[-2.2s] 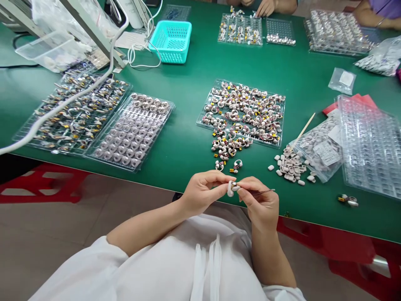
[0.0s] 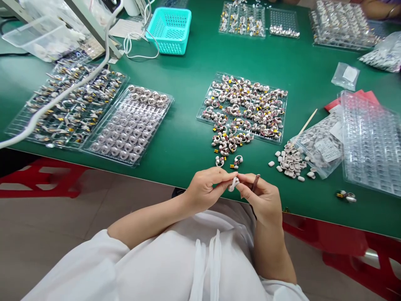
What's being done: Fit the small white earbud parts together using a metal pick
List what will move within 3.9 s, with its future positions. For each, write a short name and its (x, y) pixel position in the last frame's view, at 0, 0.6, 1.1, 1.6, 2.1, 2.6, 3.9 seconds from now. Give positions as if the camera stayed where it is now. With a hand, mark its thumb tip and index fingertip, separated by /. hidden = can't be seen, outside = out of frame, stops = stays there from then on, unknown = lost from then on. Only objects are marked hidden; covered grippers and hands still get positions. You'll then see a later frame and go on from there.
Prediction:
white ear-clip earbud: (234, 184) (238, 185) (234, 186) (232, 195) (246, 195) (240, 194) (234, 194)
metal tweezers: (255, 183) (255, 183) (251, 190) (254, 193) (257, 197) (260, 201) (238, 214)
left hand: (232, 181)/(243, 177) (234, 185)/(246, 176) (231, 184)/(241, 179) (238, 192)/(235, 180) (245, 209)/(253, 177) (238, 200)/(246, 178) (238, 198)/(239, 185)
right hand: (238, 186)/(237, 176) (241, 185)/(237, 177) (236, 186)/(234, 180) (233, 196)/(228, 186) (240, 194)/(235, 190) (236, 195)/(229, 193) (234, 196)/(232, 180)

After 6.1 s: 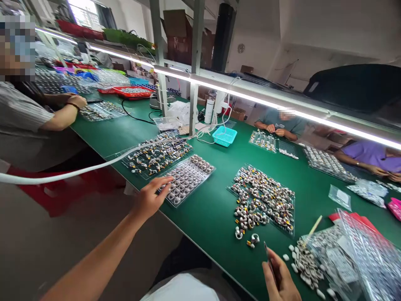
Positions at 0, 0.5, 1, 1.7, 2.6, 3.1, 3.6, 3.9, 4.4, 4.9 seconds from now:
metal tweezers: (271, 263) (239, 257) (236, 235) hidden hidden hidden (240, 238) stops
clear tray of neatly arranged earbuds: (186, 178) (186, 178) (186, 178) (186, 178) (186, 178) (186, 178) (183, 181) (181, 191) (178, 196) (184, 192)
left hand: (169, 185)/(173, 179) (193, 227)/(196, 223) (178, 218)/(180, 214) (153, 186)/(152, 179) (155, 184)/(154, 178) (154, 182)/(151, 177) (154, 183)/(152, 178) (149, 190)/(146, 185) (145, 202)/(147, 206) (153, 198)/(154, 205)
right hand: (266, 263)/(268, 251) (245, 262)/(234, 256) (241, 239)/(236, 230) (195, 192)/(198, 188) (196, 186)/(198, 187) (214, 168)/(217, 165) unknown

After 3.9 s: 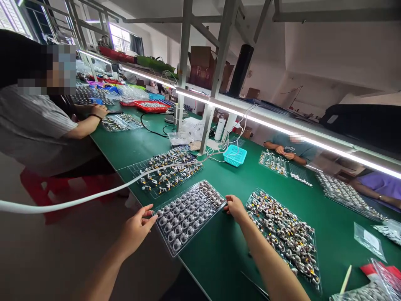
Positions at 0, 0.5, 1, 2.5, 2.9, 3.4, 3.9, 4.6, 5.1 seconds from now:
clear tray of neatly arranged earbuds: (189, 216) (186, 223) (192, 218) hidden (223, 180) stops
bunch of loose unfinished earbuds: (256, 249) (256, 249) (256, 249) (256, 249) (256, 249) (273, 265) (280, 257) (274, 232) (275, 236)
left hand: (158, 214)/(154, 206) (153, 230)/(154, 233) (163, 225)/(161, 233) unknown
right hand: (223, 197)/(224, 196) (226, 208)/(219, 204) (222, 196)/(222, 197) (257, 193)/(256, 189) (294, 282)/(288, 264) (272, 274)/(269, 256) (280, 265)/(276, 253) (287, 234)/(278, 225) (287, 222)/(282, 216)

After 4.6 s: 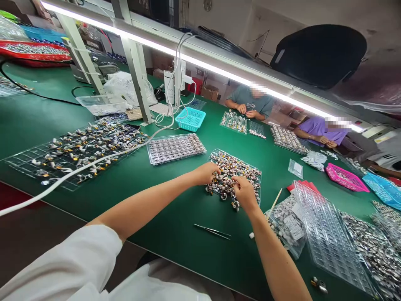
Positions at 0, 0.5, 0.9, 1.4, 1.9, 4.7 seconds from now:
left hand: (212, 176)/(220, 176) (213, 190)/(214, 187) (214, 177)/(214, 177) (217, 171)/(217, 170) (211, 199)/(215, 198) (215, 196)/(218, 182)
right hand: (237, 184)/(230, 179) (237, 175)/(233, 171) (240, 194)/(236, 188) (242, 218)/(237, 213) (227, 207)/(223, 204) (226, 186)/(226, 179)

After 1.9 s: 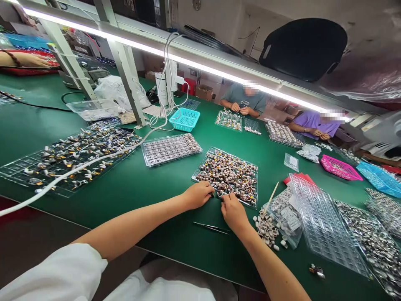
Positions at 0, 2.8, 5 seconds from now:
left hand: (209, 197)/(213, 196) (213, 193)/(215, 180) (36, 211)/(44, 206)
right hand: (225, 204)/(221, 201) (224, 183)/(223, 176) (189, 212)/(185, 212)

